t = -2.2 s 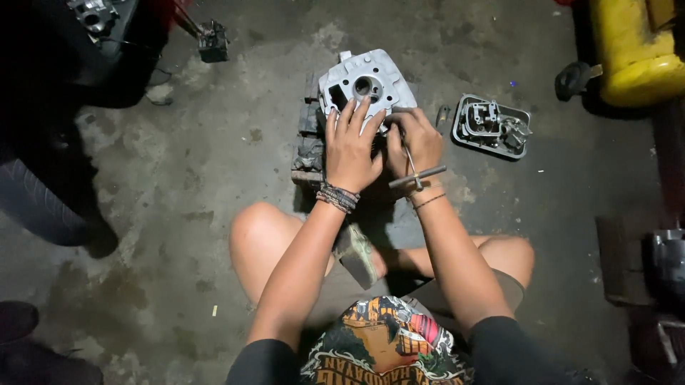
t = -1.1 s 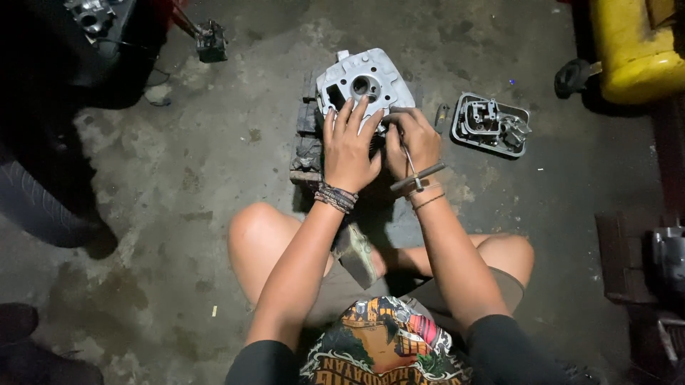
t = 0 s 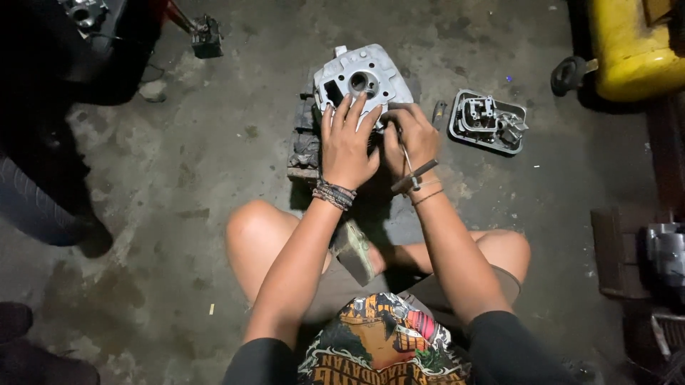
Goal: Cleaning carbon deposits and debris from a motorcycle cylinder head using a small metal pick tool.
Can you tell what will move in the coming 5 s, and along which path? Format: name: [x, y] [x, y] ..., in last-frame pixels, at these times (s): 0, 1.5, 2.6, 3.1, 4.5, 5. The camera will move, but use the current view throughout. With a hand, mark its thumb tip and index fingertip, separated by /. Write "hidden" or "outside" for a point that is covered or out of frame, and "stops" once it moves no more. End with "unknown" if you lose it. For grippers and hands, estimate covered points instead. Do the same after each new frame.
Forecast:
T-handle metal pick tool: [407, 159] [406, 159] [403, 160] [403, 166] [404, 175] [407, 166]
left hand: [378, 146]/[380, 107] [376, 148]/[379, 108] [376, 146]/[379, 108] [377, 143]/[377, 106] [366, 139]/[339, 89] [368, 136]/[340, 87]
right hand: [388, 126]/[383, 119] [390, 125]/[383, 121] [387, 124]/[381, 119] [387, 129]/[380, 123] [382, 138]/[374, 133] [388, 128]/[378, 124]

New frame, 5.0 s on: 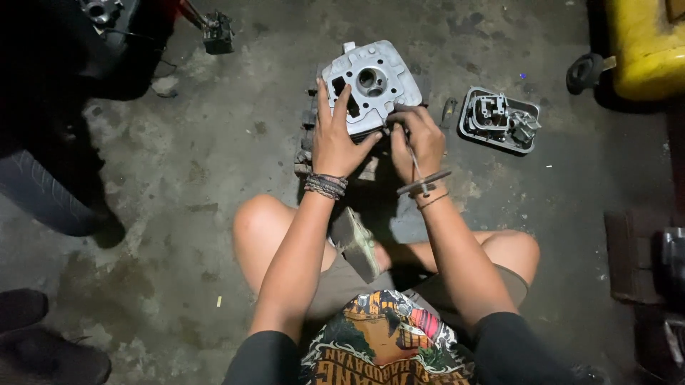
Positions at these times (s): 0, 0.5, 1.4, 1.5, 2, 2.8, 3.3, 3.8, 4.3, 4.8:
T-handle metal pick tool: [415, 164] [417, 167] [414, 169] [418, 164] [427, 160] [428, 163] [444, 146] [439, 149] [424, 164] [440, 155]

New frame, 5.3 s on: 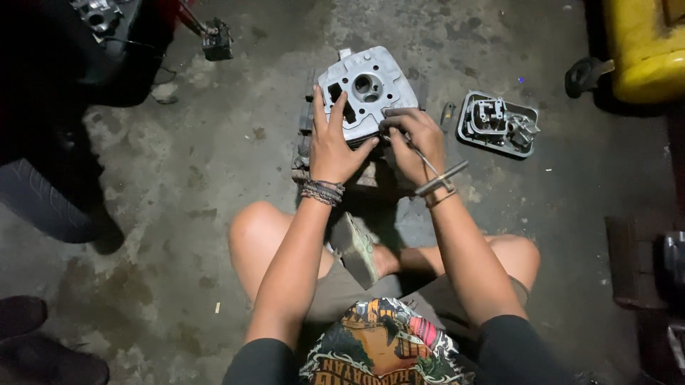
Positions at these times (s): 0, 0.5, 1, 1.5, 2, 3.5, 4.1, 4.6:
T-handle metal pick tool: [427, 161] [418, 169] [417, 171] [427, 163] [409, 173] [427, 166] [441, 159] [463, 112]
right hand: [392, 128]/[382, 124] [389, 140]/[382, 131] [389, 135]/[379, 132] [400, 129]/[389, 125] [390, 137]/[380, 133] [401, 133]/[389, 128] [413, 124]/[401, 121] [421, 104]/[411, 87]

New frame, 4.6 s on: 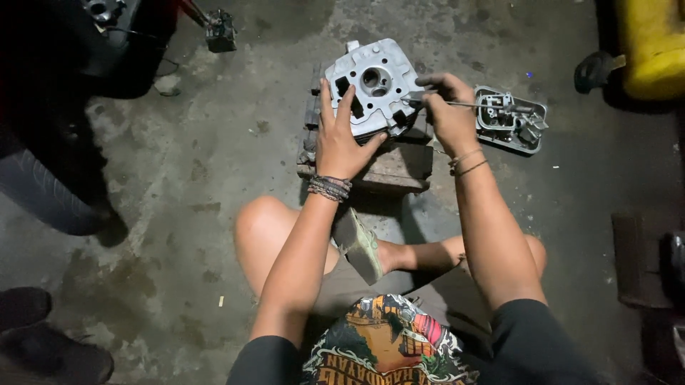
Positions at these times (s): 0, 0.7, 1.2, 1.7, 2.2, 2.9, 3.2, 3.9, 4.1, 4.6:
T-handle metal pick tool: [472, 105] [478, 102] [473, 107] [468, 110] [438, 153] [440, 150] [428, 156] [433, 159] [423, 165] [434, 163]
right hand: [429, 96]/[419, 79] [431, 94]/[428, 75] [432, 93]/[434, 77] [430, 94]/[430, 79] [412, 115]/[402, 108] [414, 112]/[402, 106] [407, 118]/[396, 112] stops

